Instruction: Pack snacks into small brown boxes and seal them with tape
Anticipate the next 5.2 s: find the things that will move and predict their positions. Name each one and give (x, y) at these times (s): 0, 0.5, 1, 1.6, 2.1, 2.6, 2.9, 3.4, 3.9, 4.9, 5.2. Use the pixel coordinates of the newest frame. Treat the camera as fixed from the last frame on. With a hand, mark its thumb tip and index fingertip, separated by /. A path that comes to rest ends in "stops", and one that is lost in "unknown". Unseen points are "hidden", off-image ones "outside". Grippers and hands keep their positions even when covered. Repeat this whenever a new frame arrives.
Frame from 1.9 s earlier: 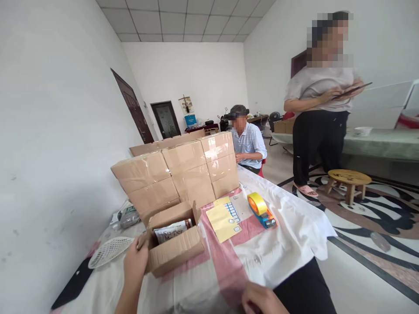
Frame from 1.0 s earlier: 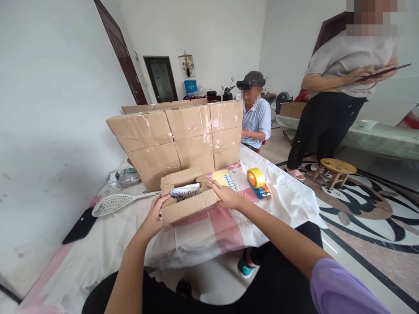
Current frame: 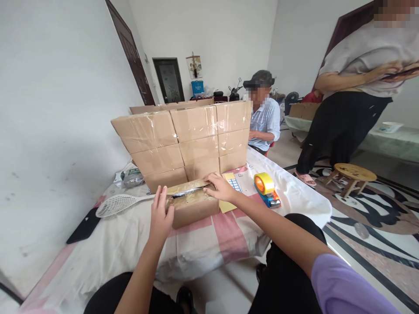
tape dispenser with yellow roll: (266, 189) (266, 189) (268, 191) (250, 192) (239, 210) (240, 207) (238, 204) (236, 200) (251, 194) stops
left hand: (171, 203)/(170, 188) (197, 198)/(190, 189) (195, 199)/(192, 192) (191, 199)/(190, 193) (227, 214)/(230, 218) (237, 220)/(237, 222) (236, 217)/(234, 219) (242, 212)/(239, 217) (249, 222)/(247, 228) (245, 228)/(246, 231) (246, 229)/(246, 235)
right hand: (204, 189)/(202, 181) (237, 170)/(240, 159) (264, 174)/(265, 183) (246, 173)/(243, 179) (242, 190)/(231, 194) (243, 188)/(234, 195) (242, 186)/(234, 195) (242, 182)/(237, 187) (255, 172)/(250, 181) (246, 181)/(244, 184) (243, 182)/(241, 182)

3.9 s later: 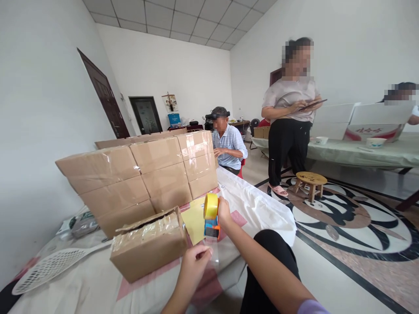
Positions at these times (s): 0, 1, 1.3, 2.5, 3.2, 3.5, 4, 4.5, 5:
tape dispenser with yellow roll: (211, 216) (204, 217) (205, 217) (199, 216) (222, 207) (223, 219) (205, 218) stops
strip of clear tape: (211, 252) (208, 251) (208, 253) (195, 244) (123, 226) (116, 230) (122, 236) (131, 245) (127, 248)
left hand: (212, 248)/(213, 257) (209, 256)/(212, 261) (210, 257)/(211, 265) (195, 248)/(198, 258) (125, 232)/(126, 230) (117, 233)/(122, 231) (116, 237)/(124, 236) (126, 240)/(134, 238) (132, 245)/(137, 230)
right hand: (216, 193)/(213, 202) (204, 203)/(204, 207) (201, 205)/(202, 205) (210, 194)/(208, 209) (218, 191)/(221, 197) (220, 207)/(223, 207) (209, 198)/(212, 194) (138, 224)/(135, 232) (125, 241)/(126, 246)

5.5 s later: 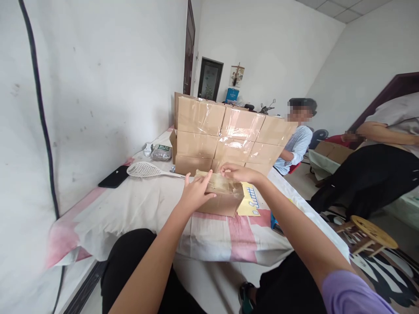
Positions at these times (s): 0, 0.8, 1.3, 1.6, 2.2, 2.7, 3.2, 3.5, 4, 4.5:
left hand: (214, 191)/(213, 171) (213, 192)/(216, 182) (213, 193)/(217, 184) (213, 193)/(216, 183) (213, 193)/(217, 179) (214, 193)/(217, 188) stops
right hand: (224, 176)/(224, 177) (217, 180)/(219, 180) (218, 173)/(220, 175) (226, 164)/(227, 166) (217, 179)/(219, 179) (216, 182)/(221, 180) (226, 175)/(232, 176) (261, 191)/(259, 193) (254, 209)/(250, 204) (249, 204)/(245, 198)

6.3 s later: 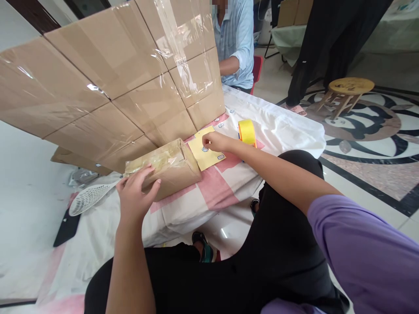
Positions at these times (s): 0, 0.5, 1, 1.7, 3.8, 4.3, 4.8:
small brown cardboard box: (164, 170) (165, 170) (158, 173) (262, 62) (236, 85) stops
small brown cardboard box: (73, 160) (73, 160) (73, 160) (73, 160) (68, 160) (19, 205) (169, 182)
small blue and white sticker: (205, 144) (198, 133) (178, 142) hidden (242, 89) stops
left hand: (158, 179)/(156, 169) (159, 179)/(156, 169) (151, 184)/(149, 175) (138, 180)/(114, 163) (53, 154)/(55, 156) outside (83, 216)/(96, 210)
right hand: (208, 146)/(205, 148) (199, 154)/(194, 134) (182, 187)/(176, 140) (268, 84)/(304, 38) (194, 204)/(203, 201) (194, 199)/(198, 202) (196, 191)/(188, 168)

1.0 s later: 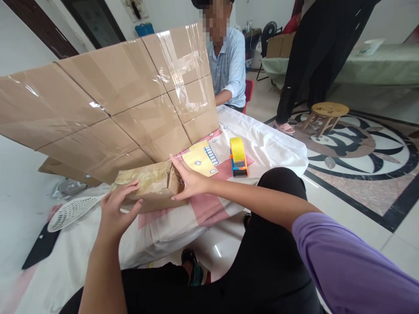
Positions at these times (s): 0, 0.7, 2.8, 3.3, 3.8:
small brown cardboard box: (149, 187) (248, 92) (228, 105) stops
small brown cardboard box: (62, 171) (62, 171) (56, 171) outside (160, 196)
small blue and white sticker: (172, 157) hidden (234, 109) stops
left hand: (141, 198)/(140, 188) (128, 194)/(106, 177) (42, 165)/(43, 166) outside (64, 233)/(80, 226)
right hand: (173, 201)/(169, 155) (254, 109)/(281, 75) (184, 219)/(192, 216) (183, 214)/(187, 217) (186, 205)/(180, 182)

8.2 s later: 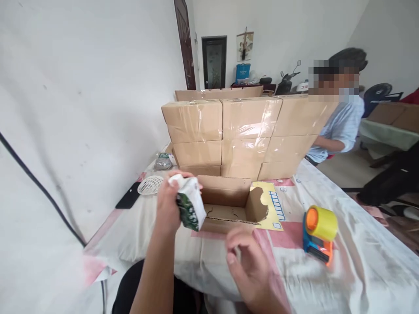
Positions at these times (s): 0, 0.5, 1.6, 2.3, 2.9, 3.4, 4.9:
small brown cardboard box: (228, 206) (222, 209) (236, 211) (235, 216) (232, 213) (233, 213) (231, 210)
green and white drink carton: (190, 202) (247, 205) (207, 224) (211, 212) (211, 208) stops
left hand: (177, 180)/(185, 180) (202, 195)/(196, 182) (190, 226)/(180, 229) (187, 227)/(176, 231) stops
right hand: (218, 257)/(219, 248) (240, 217)/(245, 186) (213, 232)/(205, 220) (217, 212)/(213, 206) (218, 216)/(216, 201) (214, 213)/(214, 196) (220, 211)/(212, 200)

